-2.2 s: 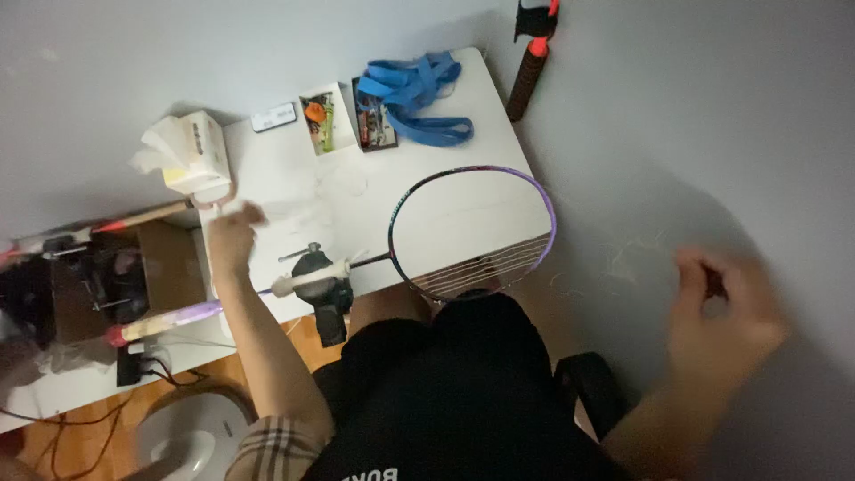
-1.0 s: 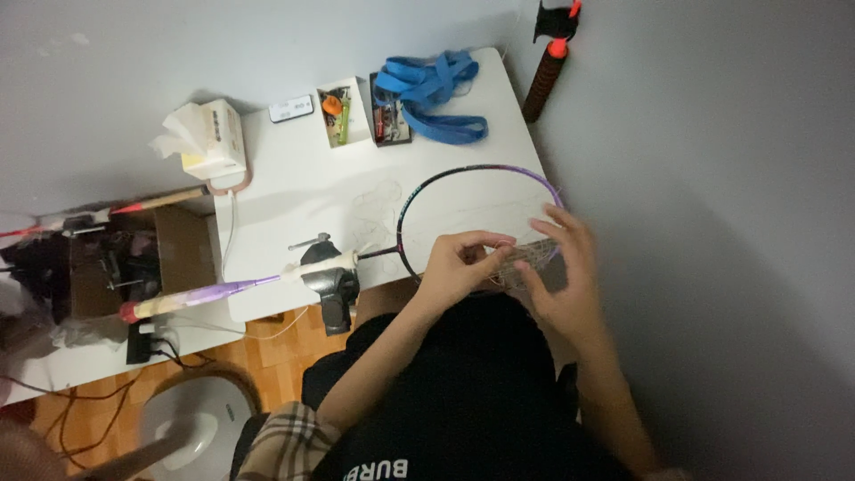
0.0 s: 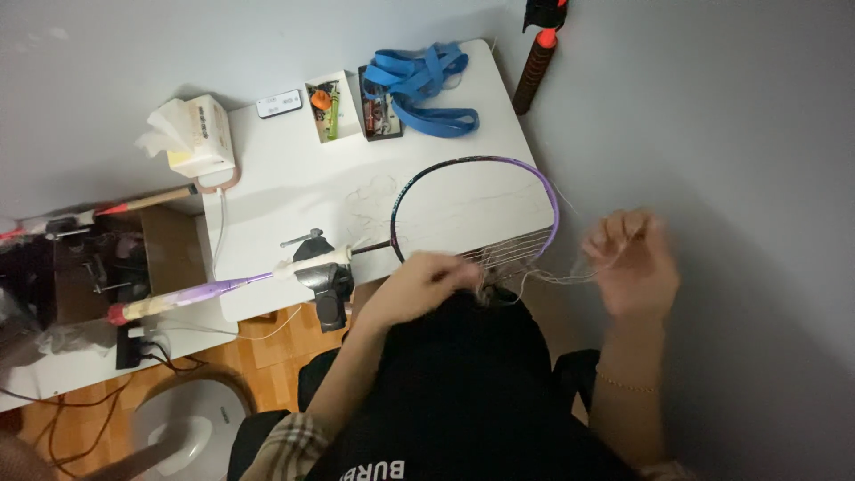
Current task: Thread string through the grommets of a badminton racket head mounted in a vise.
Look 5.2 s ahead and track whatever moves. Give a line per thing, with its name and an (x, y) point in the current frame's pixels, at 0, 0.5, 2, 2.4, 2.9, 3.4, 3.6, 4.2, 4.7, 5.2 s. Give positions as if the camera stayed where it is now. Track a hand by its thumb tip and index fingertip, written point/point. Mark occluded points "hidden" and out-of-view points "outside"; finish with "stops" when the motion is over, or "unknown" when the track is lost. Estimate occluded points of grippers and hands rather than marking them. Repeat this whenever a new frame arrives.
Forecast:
thin white racket string: (534, 274) (562, 274) (426, 225) (443, 237) (427, 233) (422, 227) (281, 174) (295, 184) (301, 187) (318, 169)
left hand: (478, 287)/(477, 288) (548, 222)/(563, 220) (281, 147)/(248, 134) (357, 219)/(368, 220) (348, 199)/(334, 184) (330, 208)/(346, 207) (222, 176)/(238, 168) (318, 203)/(310, 194) (108, 141)/(146, 153) (314, 196)/(348, 202)
right hand: (654, 225)/(635, 234) (606, 266)/(621, 256) (613, 293)/(614, 293) (586, 262)/(589, 264) (585, 269)/(591, 275) (588, 264)/(593, 261) (570, 256)/(591, 231) (317, 139)/(319, 163) (350, 240)/(350, 226) (334, 121)/(344, 133)

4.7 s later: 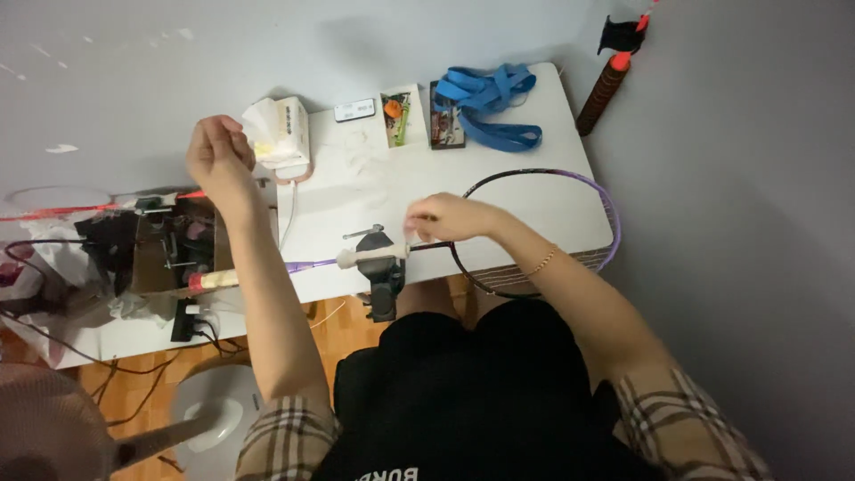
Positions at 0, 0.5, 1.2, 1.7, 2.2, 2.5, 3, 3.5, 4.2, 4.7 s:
thin white racket string: (367, 174) (386, 157) (382, 163) (372, 166) (366, 169) (367, 169) (372, 175) (381, 176) (396, 170) (397, 175)
left hand: (211, 117)/(239, 130) (377, 183)/(405, 193) (408, 203)/(421, 203) (260, 145)/(279, 145) (310, 178)/(325, 157) (300, 157)/(307, 133) (322, 173)/(328, 172) (264, 209)/(290, 193) (434, 209)/(435, 207) (441, 214)/(443, 215)
right hand: (406, 227)/(405, 215) (412, 110)/(417, 124) (405, 103)/(421, 85) (408, 176)/(417, 198) (406, 155)/(411, 135) (411, 146)/(419, 149) (402, 202)/(406, 198) (404, 192)/(405, 205) (420, 263)/(412, 263) (420, 265)/(413, 266)

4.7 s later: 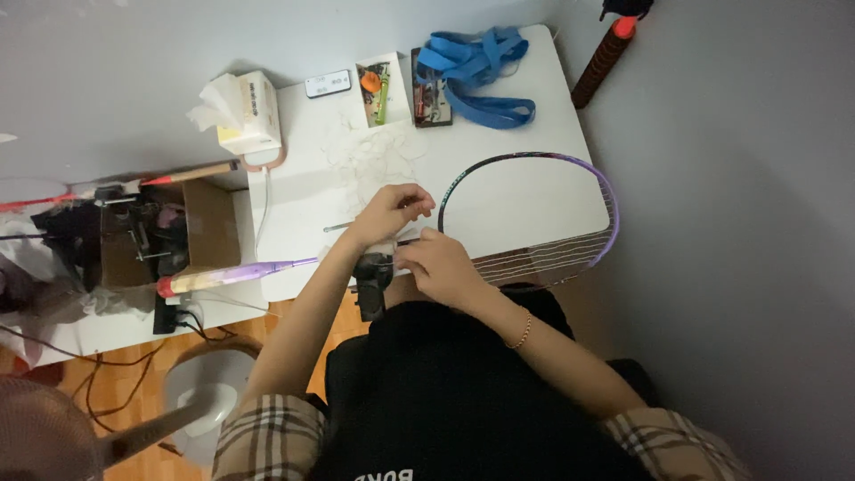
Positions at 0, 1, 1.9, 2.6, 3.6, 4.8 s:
thin white racket string: (378, 167) (378, 165) (386, 172) (451, 196) (444, 197) (455, 196)
left hand: (427, 206)/(430, 206) (431, 205)/(431, 206) (441, 197)/(447, 199) (634, 152)/(625, 149) (584, 176)/(584, 178) (602, 182)/(605, 178)
right hand: (407, 264)/(399, 264) (405, 263)/(399, 266) (406, 270)/(399, 269) (406, 279)/(420, 276) (411, 284)/(428, 279) (416, 278)/(430, 281)

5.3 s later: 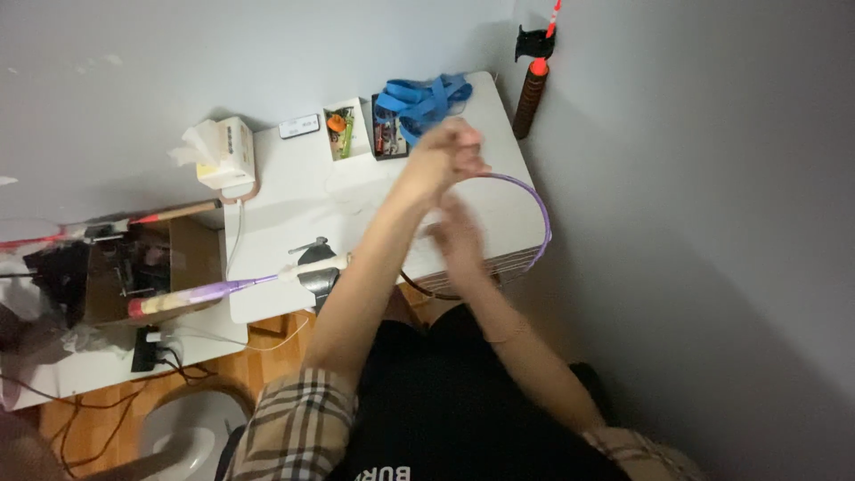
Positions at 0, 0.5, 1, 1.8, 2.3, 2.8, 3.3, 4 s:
thin white racket string: (401, 200) (410, 218) (380, 205) (406, 216) (416, 250) (464, 285) (431, 314) (408, 311)
left hand: (467, 148)/(473, 146) (408, 202)/(414, 193) (260, 221)/(270, 210) (332, 206)/(346, 195) (409, 230)/(410, 247) (446, 262)/(450, 269) (467, 265)/(486, 297) (193, 260)/(231, 260)
right hand: (444, 205)/(438, 191) (423, 298)/(409, 307) (533, 197)/(522, 176) (555, 275)/(558, 287) (439, 292)/(422, 283) (567, 196)/(562, 203) (412, 396)/(435, 404) (492, 227)/(490, 242)

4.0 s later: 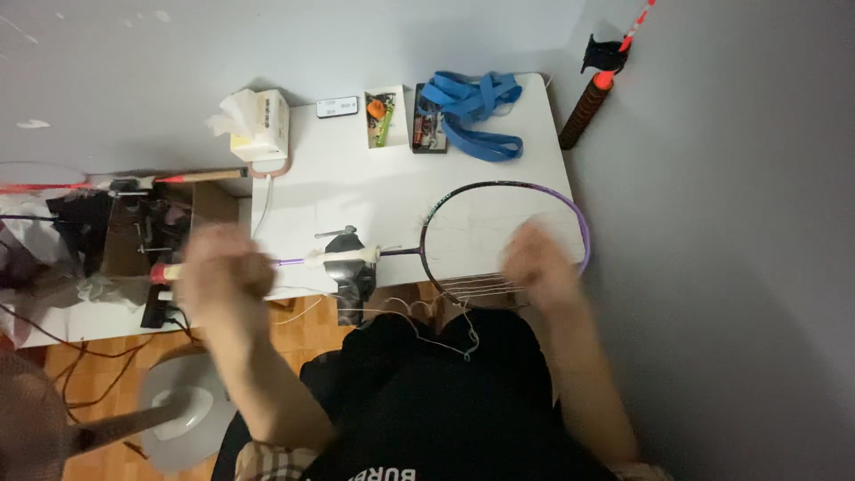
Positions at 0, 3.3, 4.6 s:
thin white racket string: (434, 327) (480, 187) (485, 179)
right hand: (527, 246)/(523, 262) (541, 131)/(550, 93) (534, 106)/(517, 100)

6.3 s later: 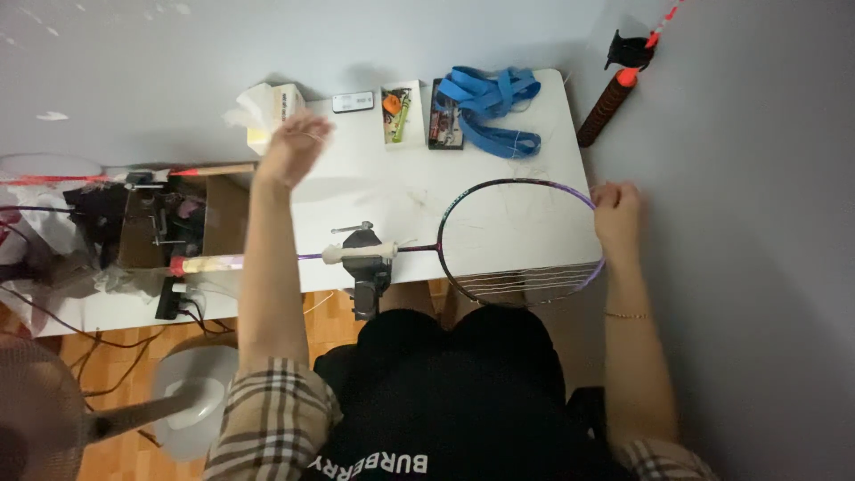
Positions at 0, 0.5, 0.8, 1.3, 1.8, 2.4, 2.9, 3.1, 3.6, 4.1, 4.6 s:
thin white racket string: (488, 194) (505, 206) (497, 201) (466, 202) (483, 208) (483, 204) (493, 204) (493, 204) (496, 203) (496, 208) (500, 210)
left hand: (312, 138)/(309, 115) (432, 236)/(441, 224) (330, 184)/(341, 179) (265, 168)/(272, 166) (292, 171)/(303, 171) (279, 171)/(283, 172) (298, 159)/(300, 161) (300, 157)/(304, 160) stops
right hand: (609, 182)/(601, 193) (604, 185)/(604, 192) (604, 184)/(608, 189) (613, 200)/(622, 210) (612, 198)/(609, 209) (611, 198)/(613, 204) (607, 210)/(607, 217) (607, 215)/(607, 224) stops

